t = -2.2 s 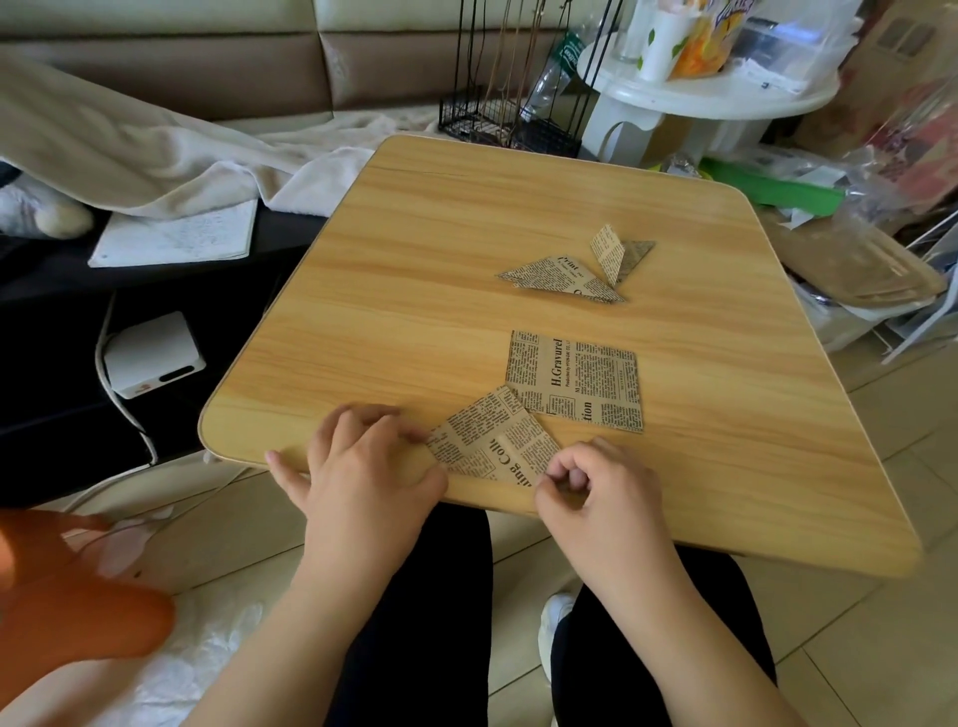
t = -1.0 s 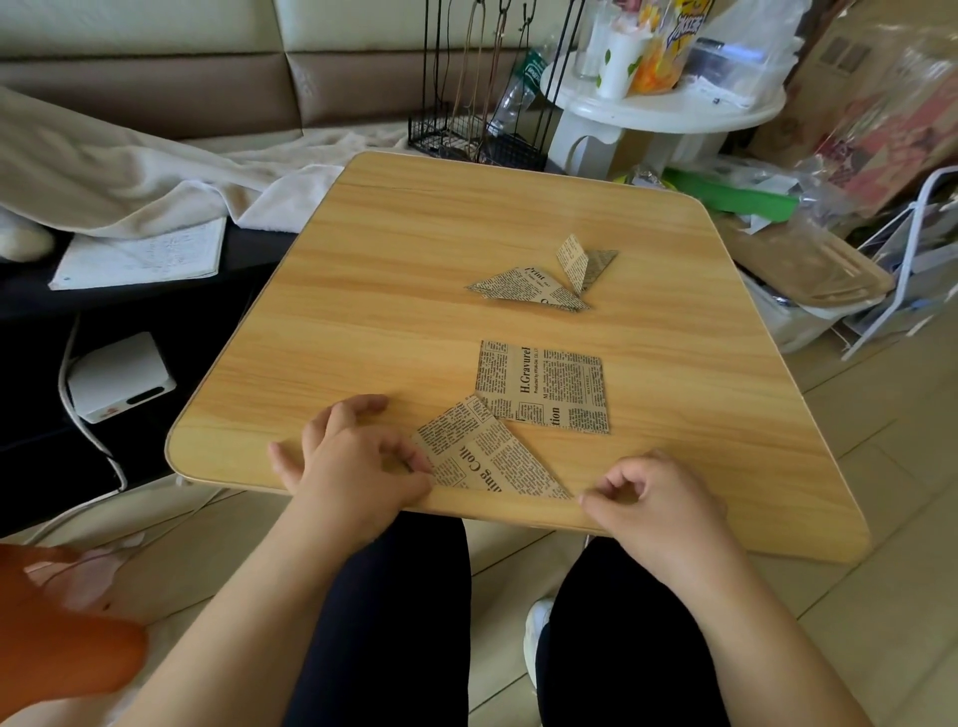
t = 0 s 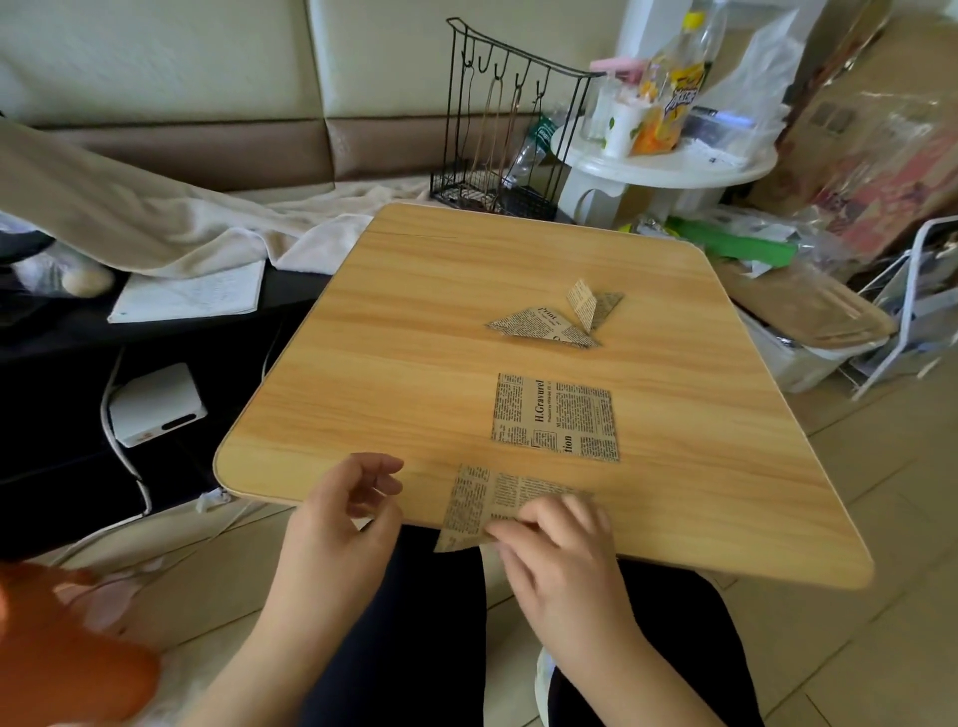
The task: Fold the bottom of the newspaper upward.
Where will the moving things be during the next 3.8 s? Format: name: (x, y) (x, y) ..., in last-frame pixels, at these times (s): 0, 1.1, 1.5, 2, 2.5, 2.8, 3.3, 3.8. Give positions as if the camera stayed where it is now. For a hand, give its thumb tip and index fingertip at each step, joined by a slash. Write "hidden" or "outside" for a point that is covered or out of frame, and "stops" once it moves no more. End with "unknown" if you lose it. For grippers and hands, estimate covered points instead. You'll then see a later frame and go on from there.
folded triangular newspaper piece: (497, 502) (576, 507) (576, 469) (572, 445) (573, 446) (561, 445) (527, 468) (509, 489)
left hand: (383, 502)/(407, 468) (555, 566)/(572, 503) (577, 543)/(559, 492) (543, 489)/(498, 469) (567, 492)/(536, 448) (548, 486)/(520, 458) (484, 484)/(464, 443) (499, 510)/(506, 516)
right hand: (502, 533)/(492, 519) (656, 567)/(642, 502) (651, 529)/(644, 503) (643, 488)/(670, 470) (638, 470)/(653, 447) (651, 468)/(648, 432) (558, 471)/(556, 483) (528, 486)/(549, 488)

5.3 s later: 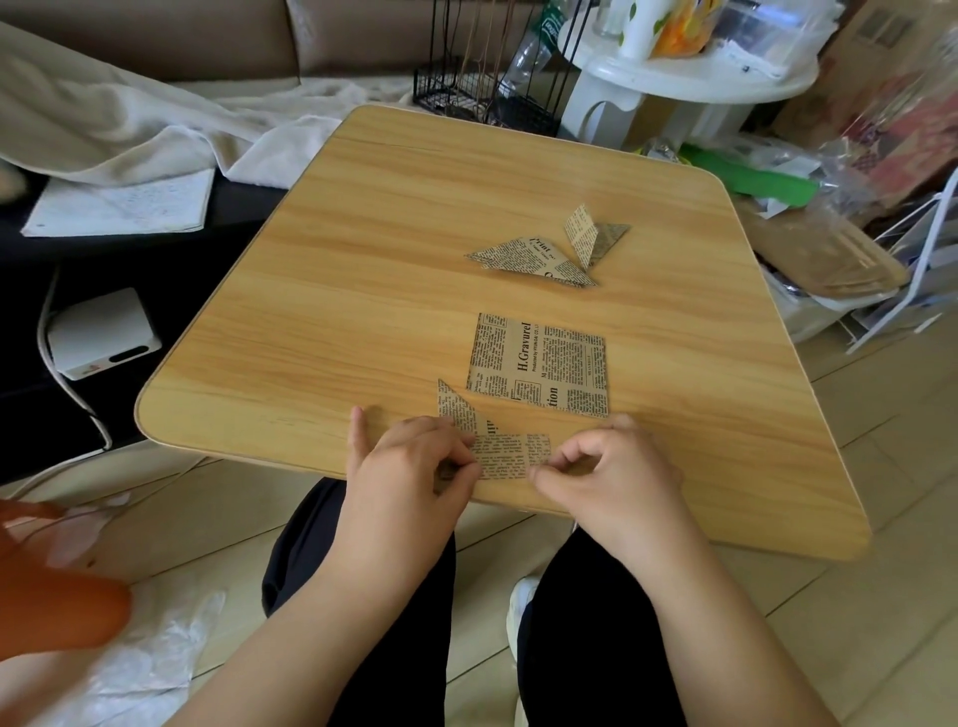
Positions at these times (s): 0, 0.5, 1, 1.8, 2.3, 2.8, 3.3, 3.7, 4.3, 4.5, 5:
folded triangular newspaper piece: (488, 447) (490, 444) (481, 444) (484, 439) (489, 450) (486, 449) (483, 450) (486, 448) (510, 423) (539, 401) (561, 381)
left hand: (472, 470)/(470, 475) (475, 464)/(480, 465) (463, 459)/(459, 465) (474, 458)/(471, 459) (453, 458)/(472, 456) (453, 458)/(467, 458) (455, 462)/(463, 454) (440, 461)/(455, 412) (539, 530)/(551, 399) (580, 537)/(584, 422) (625, 625)/(589, 491)
right hand: (524, 470)/(547, 480) (494, 476)/(522, 483) (487, 470)/(521, 483) (473, 471)/(523, 476) (542, 478)/(573, 487) (538, 473)/(557, 479) (515, 475)/(548, 483) (504, 478)/(531, 430) (572, 490)/(552, 456) (563, 495)/(557, 447) (631, 519)/(612, 482)

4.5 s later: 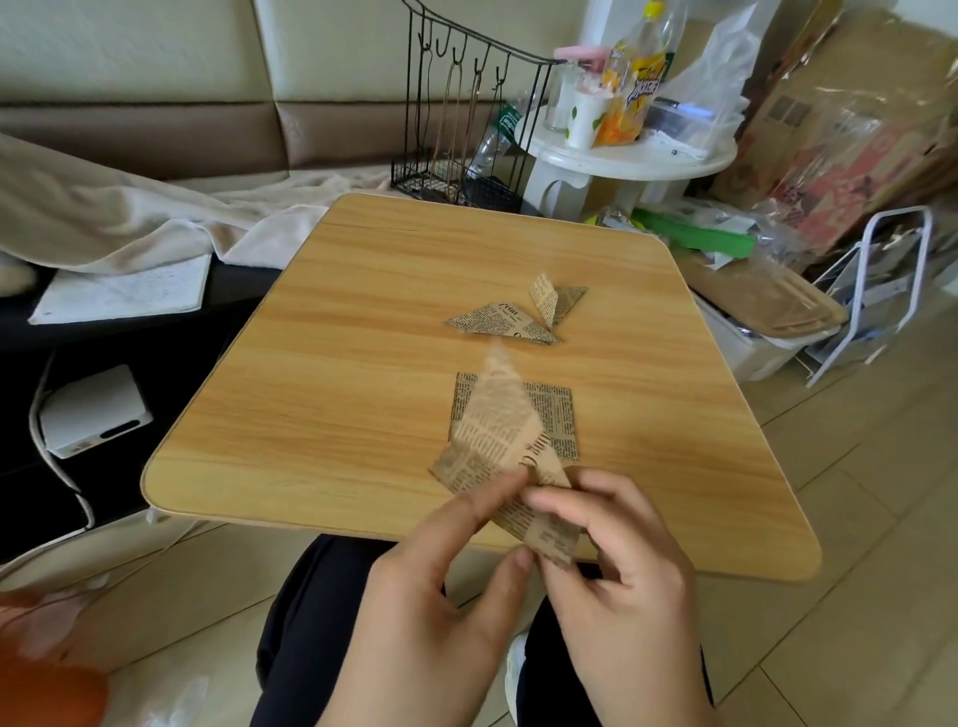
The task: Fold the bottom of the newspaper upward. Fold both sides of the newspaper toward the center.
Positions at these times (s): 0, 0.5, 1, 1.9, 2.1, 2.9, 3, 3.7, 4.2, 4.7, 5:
folded triangular newspaper piece: (504, 450) (512, 433) (514, 444) (491, 465) (499, 430) (488, 460) (492, 461) (487, 474) stops
left hand: (546, 565)/(538, 465) (560, 612)/(538, 518) (558, 620)/(547, 527) (566, 535)/(524, 512) (560, 540)/(490, 502) (541, 509)/(542, 456) (545, 510)/(539, 451) (572, 535)/(583, 471) (564, 528)/(575, 463) (563, 544)/(576, 483) (560, 539)/(567, 475)
right hand: (533, 532)/(522, 489) (573, 539)/(558, 511) (575, 556)/(548, 523) (553, 511)/(545, 467) (553, 496)/(560, 481) (538, 499)/(576, 563) (529, 505)/(582, 567) (591, 515)/(574, 516) (580, 516)/(578, 541) (566, 535)/(587, 581) (585, 521)/(585, 550)

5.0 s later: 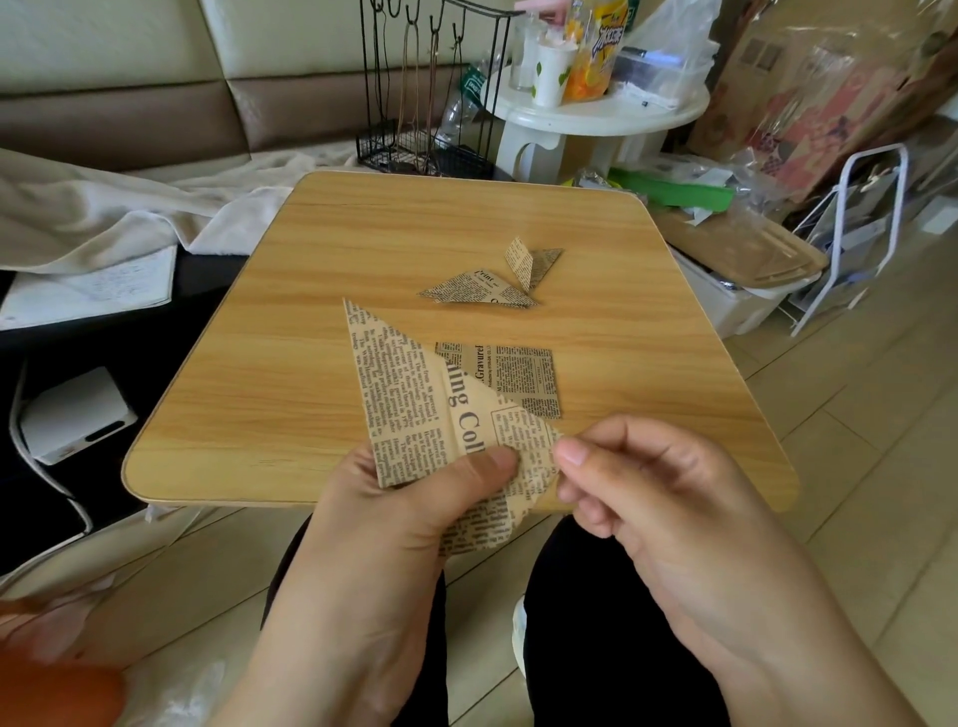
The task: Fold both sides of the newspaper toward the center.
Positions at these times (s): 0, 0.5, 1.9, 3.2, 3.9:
left hand: (527, 478)/(533, 418) (481, 482)/(469, 430) (452, 490)/(460, 473) (431, 462)/(421, 469) (422, 465)/(417, 462)
right hand: (551, 459)/(554, 488) (481, 493)/(508, 523) (467, 468)/(468, 468) (465, 468)/(484, 470) (473, 463)/(489, 462)

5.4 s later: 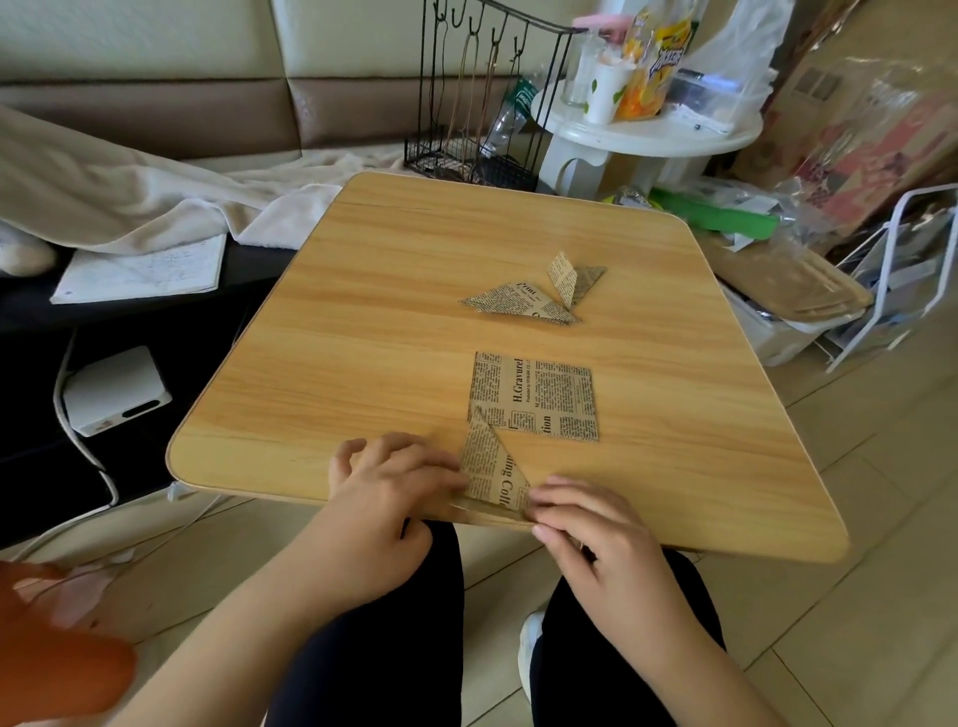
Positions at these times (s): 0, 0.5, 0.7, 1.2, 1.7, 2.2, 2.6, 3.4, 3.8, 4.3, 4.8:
folded triangular newspaper piece: (489, 480) (493, 472) (494, 472) (495, 469) (494, 473) (488, 474) (509, 454) (507, 458) (509, 463) (507, 458) (501, 468)
left hand: (414, 523)/(473, 483) (476, 469)/(452, 476) (472, 481)/(477, 473) (483, 491)/(496, 486) (486, 484)/(490, 486) (493, 500)/(487, 496) (446, 473)/(441, 458) (498, 467)/(491, 466) (496, 472)/(489, 470) (495, 467)/(489, 465) (444, 467)/(443, 465)
right hand: (535, 517)/(523, 511) (532, 487)/(554, 505) (536, 492)/(542, 488) (554, 505)/(537, 481) (532, 488)/(548, 495) (516, 530)/(520, 492) (548, 465)/(545, 447) (503, 480)/(532, 482) (552, 484)/(571, 494) (503, 478)/(532, 479) (554, 484)/(557, 462)

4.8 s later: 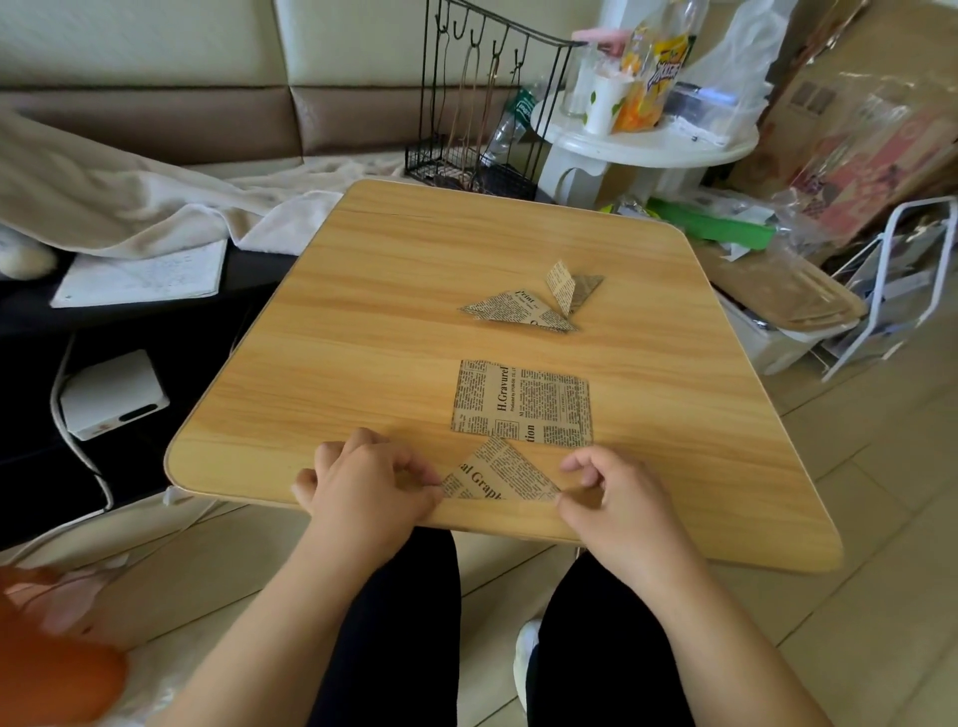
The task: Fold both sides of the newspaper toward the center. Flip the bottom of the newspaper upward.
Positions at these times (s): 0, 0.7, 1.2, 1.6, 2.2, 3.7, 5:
folded triangular newspaper piece: (498, 475) (512, 469) (519, 306) stops
square newspaper sheet printed H.Gravure: (522, 403) (522, 403) (522, 403) (510, 402) (506, 440) (595, 485) (593, 436)
left hand: (441, 474)/(440, 472) (444, 498)/(430, 473) (450, 507)/(448, 468) (447, 493)/(450, 448) (482, 498)/(506, 408) (484, 510)/(490, 467) (500, 474)/(473, 487)
right hand: (551, 491)/(554, 470) (550, 497)/(557, 480) (552, 316)/(563, 296) (505, 440)/(511, 386) (533, 461)/(517, 453) (617, 593)/(594, 540) (599, 456)/(620, 472)

